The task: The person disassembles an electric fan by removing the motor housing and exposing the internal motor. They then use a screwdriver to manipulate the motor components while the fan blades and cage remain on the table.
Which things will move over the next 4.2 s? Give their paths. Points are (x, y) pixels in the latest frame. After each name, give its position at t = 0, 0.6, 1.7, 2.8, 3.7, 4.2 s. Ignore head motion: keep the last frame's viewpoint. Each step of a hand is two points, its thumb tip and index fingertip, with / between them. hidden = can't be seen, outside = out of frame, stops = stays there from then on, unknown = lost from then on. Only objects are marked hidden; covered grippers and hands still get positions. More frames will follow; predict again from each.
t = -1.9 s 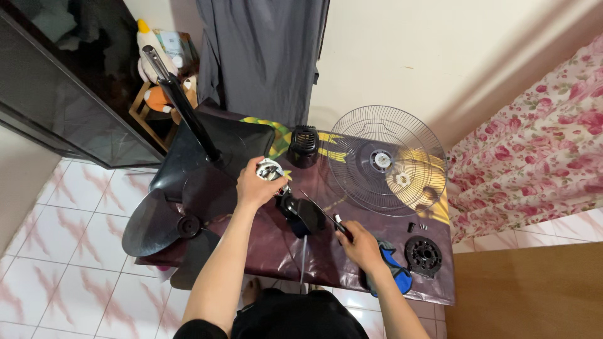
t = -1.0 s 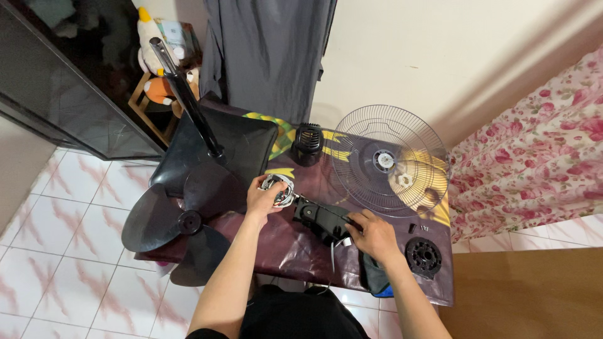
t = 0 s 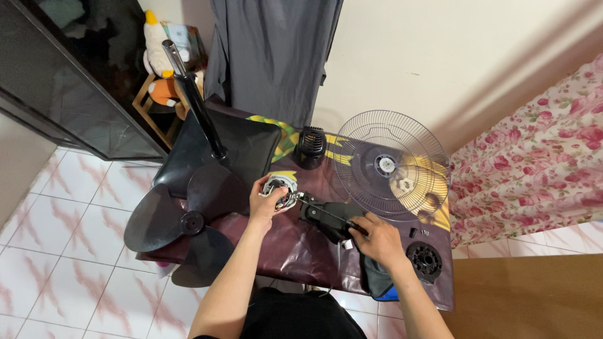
right hand: (351, 230)/(352, 220) (355, 228)/(353, 213) (365, 240)/(364, 226) (363, 233)/(363, 217) (365, 235)/(368, 221) (360, 236)/(371, 215)

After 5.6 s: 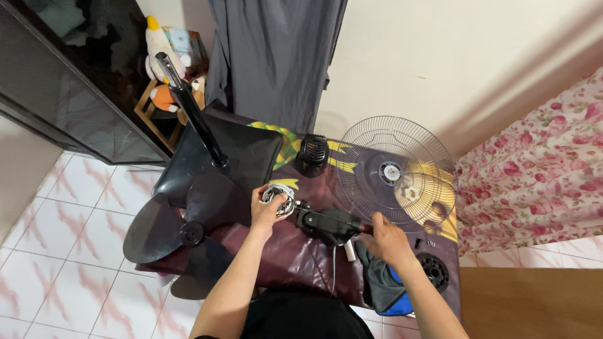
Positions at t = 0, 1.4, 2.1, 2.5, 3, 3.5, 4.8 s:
silver fan motor with attached black neck housing: (279, 202) (282, 206) (282, 209) (282, 208) (282, 210) (284, 212) (288, 211)
long screwdriver with dark red handle: (345, 223) (367, 221) stops
left hand: (285, 196)/(270, 186) (290, 206)/(273, 191) (292, 207)/(273, 192) (292, 207)/(273, 192) (294, 211)/(272, 193) (295, 212)/(276, 198) (277, 201)/(280, 196)
right hand: (364, 237)/(376, 222) (344, 255)/(344, 248) (266, 281)/(258, 272) (259, 285)/(253, 278) (321, 251)/(321, 247) (398, 247)/(400, 246) (292, 229)/(309, 208)

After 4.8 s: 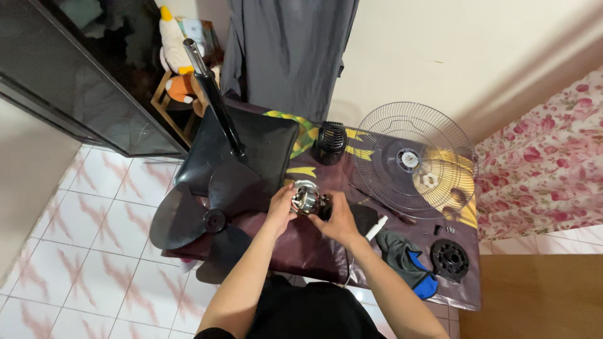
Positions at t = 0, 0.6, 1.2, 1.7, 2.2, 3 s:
silver fan motor with attached black neck housing: (306, 199) (305, 195) (309, 192) (310, 190) stops
right hand: (311, 216)/(327, 195) (303, 206)/(313, 185) (304, 201)/(313, 182) (306, 199)/(315, 181) (307, 194)/(317, 176) (311, 204)/(321, 178)

